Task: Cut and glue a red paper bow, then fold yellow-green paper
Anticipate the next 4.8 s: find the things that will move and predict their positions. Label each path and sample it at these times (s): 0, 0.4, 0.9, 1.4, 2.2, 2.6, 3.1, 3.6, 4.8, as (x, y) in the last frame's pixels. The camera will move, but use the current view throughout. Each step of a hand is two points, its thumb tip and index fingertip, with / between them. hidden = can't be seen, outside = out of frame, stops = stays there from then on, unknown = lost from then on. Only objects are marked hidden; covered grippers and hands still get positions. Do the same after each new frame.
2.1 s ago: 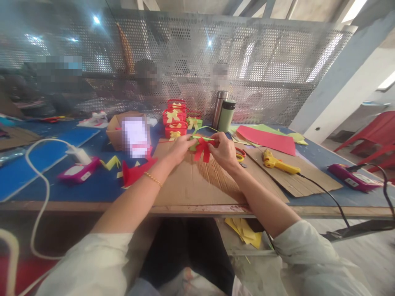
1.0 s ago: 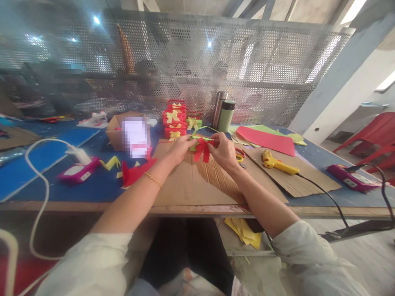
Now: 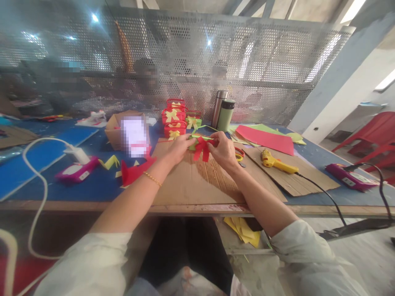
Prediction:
red paper bow: (202, 149) (202, 149) (202, 149) (202, 148) (201, 147) (201, 147) (201, 147) (201, 147) (195, 143)
left hand: (199, 139)/(197, 141) (199, 140)/(196, 141) (198, 140)/(196, 141) (198, 139)/(197, 140) (199, 138)/(198, 138) (199, 137)/(198, 138) (198, 138)/(197, 138) (199, 138)/(198, 138) (190, 137)/(188, 136)
right hand: (208, 145)/(210, 139) (209, 145)/(210, 140) (209, 145)/(209, 141) (209, 143)/(209, 140) (209, 143)/(200, 141) (209, 142)/(200, 142) (209, 142)/(200, 142) (209, 143)/(201, 142) (220, 136)/(215, 139)

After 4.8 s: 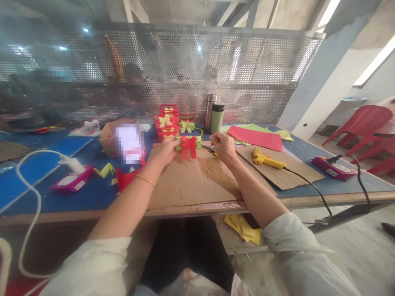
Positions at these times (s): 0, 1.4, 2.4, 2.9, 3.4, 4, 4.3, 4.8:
red paper bow: (189, 146) (194, 147) hidden hidden hidden (187, 132) stops
small green paper basket: (187, 143) (194, 142) hidden hidden hidden (188, 126) stops
left hand: (184, 141)/(182, 140) (188, 142)/(186, 142) (194, 153)/(193, 151) (196, 154)/(196, 152) (196, 154)/(198, 152) (201, 161)/(205, 161) (207, 168)/(207, 175) (213, 166)/(205, 176)
right hand: (213, 138)/(208, 141) (199, 143)/(209, 148) unknown

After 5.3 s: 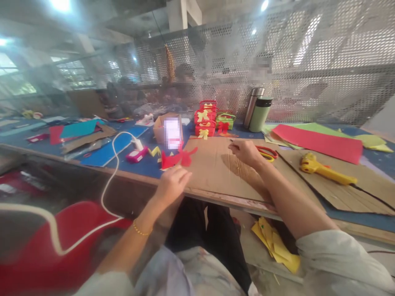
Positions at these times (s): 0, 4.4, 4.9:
left hand: (188, 172)/(187, 180) (204, 175)/(205, 168) (203, 174)/(204, 167)

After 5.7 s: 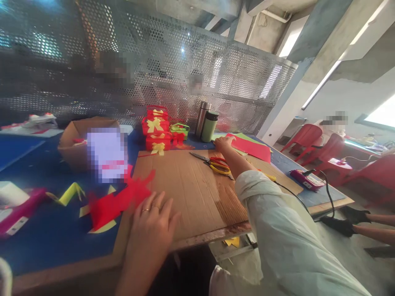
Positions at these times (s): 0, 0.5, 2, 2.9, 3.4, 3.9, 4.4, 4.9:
yellow-green paper sheet: (218, 137) (221, 140) (224, 226) (257, 206) (267, 204) (260, 196) (260, 193) (263, 192)
left hand: (174, 212)/(172, 200) (175, 212)/(172, 200) (161, 243)/(172, 236) (194, 191)/(182, 178) (194, 168)/(192, 172) (195, 167)/(194, 170) (197, 165)/(196, 168) (199, 166)/(197, 167)
right hand: (217, 148)/(218, 145) (219, 137)/(218, 135) (230, 231)/(218, 233) (237, 209)/(230, 214) (240, 211)/(233, 203) (246, 220)/(237, 207) (245, 217)/(241, 204) (252, 220)/(248, 208)

